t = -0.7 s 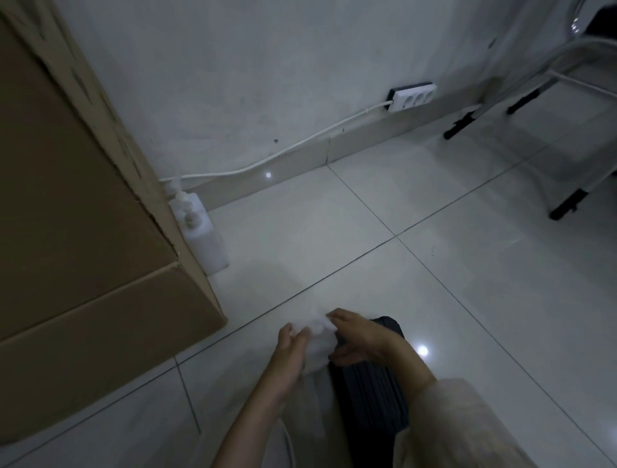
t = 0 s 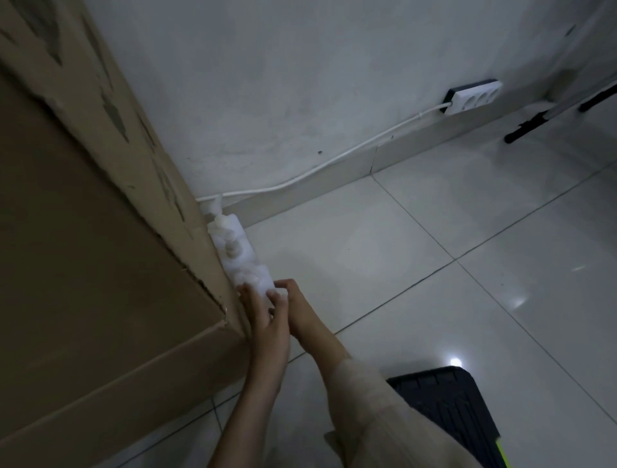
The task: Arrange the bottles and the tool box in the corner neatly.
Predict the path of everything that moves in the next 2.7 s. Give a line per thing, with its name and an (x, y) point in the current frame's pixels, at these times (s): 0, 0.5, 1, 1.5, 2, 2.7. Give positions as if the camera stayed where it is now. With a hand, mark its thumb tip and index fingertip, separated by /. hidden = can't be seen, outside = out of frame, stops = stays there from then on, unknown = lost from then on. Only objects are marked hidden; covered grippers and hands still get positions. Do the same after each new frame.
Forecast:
black tool box with green latch: (446, 420) (446, 420) outside outside (341, 343) (306, 267)
left hand: (276, 291)/(245, 278) (286, 313)/(262, 292) outside/(401, 435) (441, 467)/(392, 421) (327, 343)/(300, 315) (319, 314)/(294, 279)
right hand: (266, 292)/(271, 289) (344, 307)/(335, 304) (508, 467)/(519, 455) (487, 464)/outside (359, 391)/(373, 337) (340, 312)/(354, 296)

